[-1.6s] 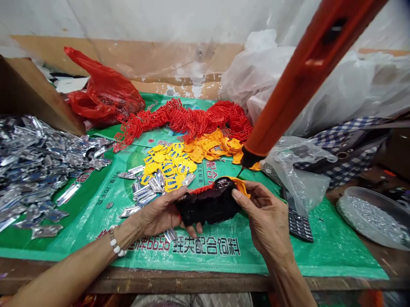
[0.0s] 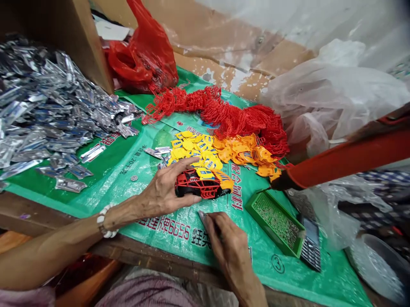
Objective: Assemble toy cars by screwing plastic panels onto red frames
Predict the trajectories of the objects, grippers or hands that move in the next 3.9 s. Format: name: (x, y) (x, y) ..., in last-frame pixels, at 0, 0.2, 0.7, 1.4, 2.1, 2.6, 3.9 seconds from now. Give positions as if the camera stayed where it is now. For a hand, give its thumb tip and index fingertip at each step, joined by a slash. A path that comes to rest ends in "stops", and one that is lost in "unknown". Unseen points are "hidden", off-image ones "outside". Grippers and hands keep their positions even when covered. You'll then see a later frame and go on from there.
red toy car frame with orange hood: (204, 182) (206, 195) (223, 211) (211, 214) (211, 210) (213, 211) (212, 207)
black toy car chassis: (202, 191) (210, 205) (223, 221) (210, 221) (222, 222) (225, 222) hidden
silver side panel: (203, 217) (236, 239) (252, 227) (224, 213) (223, 216) (227, 216) (217, 216)
left hand: (203, 197)/(201, 161) (210, 207)/(209, 185) (218, 222)/(220, 200) (215, 227)/(225, 206) (213, 224)/(224, 213) (210, 223)/(221, 211) (224, 216)/(224, 204)
right hand: (208, 219)/(201, 223) (240, 226)/(231, 234) (258, 228)/(261, 229) (234, 225)/(226, 219) (224, 225)/(226, 211) (226, 224)/(230, 209) (229, 226)/(224, 217)

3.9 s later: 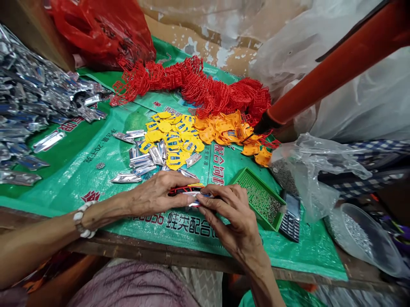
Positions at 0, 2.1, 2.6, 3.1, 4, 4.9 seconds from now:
red toy car frame with orange hood: (188, 189) (194, 187) (195, 188) (195, 188) hidden (201, 193)
black toy car chassis: hidden (195, 203) (196, 203) (196, 203) hidden (202, 208)
orange electric screwdriver: (340, 64) (340, 64) (340, 64) (340, 64) (406, 52) outside
small clear plastic bag: (311, 173) (330, 165) (299, 160) (307, 161) (333, 139) (333, 139)
left hand: (197, 198)/(202, 186) (192, 190)/(195, 181) unknown
right hand: (203, 207)/(194, 198) (289, 186)/(305, 169) (285, 158)/(293, 150) (295, 154)/(304, 146) (320, 101)/(340, 90) (342, 147)/(360, 144)

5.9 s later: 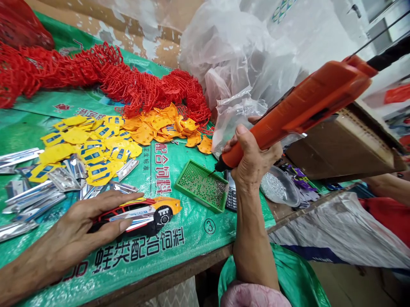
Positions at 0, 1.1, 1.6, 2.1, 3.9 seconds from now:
silver side panel: (136, 218) (136, 218) (143, 213) (144, 210) (137, 212)
orange electric screwdriver: (295, 111) (299, 107) (282, 126) (249, 138) (308, 115)
left hand: (129, 213)/(138, 197) (130, 216)/(136, 197) (134, 215)/(148, 198) (136, 211)/(152, 197) (131, 208)/(142, 197)
right hand: (239, 124)/(251, 121) (236, 127)/(250, 121) (254, 104)/(267, 96) unknown

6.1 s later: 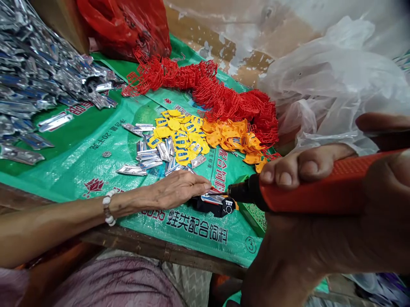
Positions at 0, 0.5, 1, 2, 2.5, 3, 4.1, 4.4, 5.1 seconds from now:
red toy car frame with orange hood: (211, 192) (212, 192) (211, 181) (210, 154) (200, 153) (112, 168) (52, 198) (169, 198) (199, 202)
black toy car chassis: (210, 207) (208, 207) (211, 206) (219, 203) (201, 206) (187, 208) (182, 212) (182, 212) (201, 214)
silver side panel: (212, 199) (212, 198) (209, 184) (202, 152) hidden hidden (39, 213) (159, 221) (186, 216)
orange electric screwdriver: (340, 186) (333, 187) (360, 178) (405, 97) stops

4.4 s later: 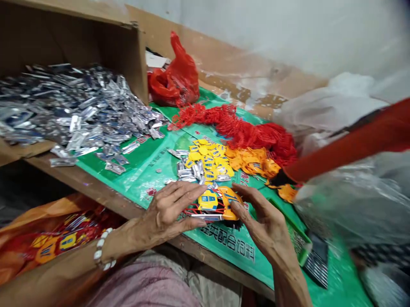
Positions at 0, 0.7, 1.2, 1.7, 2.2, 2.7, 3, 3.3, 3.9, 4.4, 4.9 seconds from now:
red toy car frame with orange hood: (211, 203) (229, 214) (230, 218) (228, 226) (229, 232) (229, 238) (232, 237) (232, 238) (234, 238) (225, 233) (226, 232)
black toy car chassis: (221, 221) (231, 225) (228, 227) (229, 217) (230, 223) (231, 228) (234, 228) (233, 228) (237, 231) (230, 228) (232, 225)
silver side panel: (206, 217) (220, 224) (221, 226) hidden hidden hidden hidden hidden hidden hidden hidden
left hand: (203, 222)/(209, 191) (219, 229)/(228, 205) (214, 223)/(233, 206) (216, 237)/(231, 205) (220, 240)/(228, 217) (232, 239)/(238, 216) (234, 247)/(241, 207) (236, 254)/(240, 220) (235, 244)/(240, 221) (225, 239)/(229, 218) (223, 241)/(229, 216)
right hand: (231, 201)/(229, 189) (243, 220)/(244, 206) (240, 228)/(243, 211) (235, 236)/(241, 219) (236, 244)/(243, 227) (241, 246)/(249, 225) (239, 249)/(249, 224) (241, 246)/(243, 224) (246, 249)/(249, 226) (222, 195)/(223, 191) (225, 201)/(223, 195)

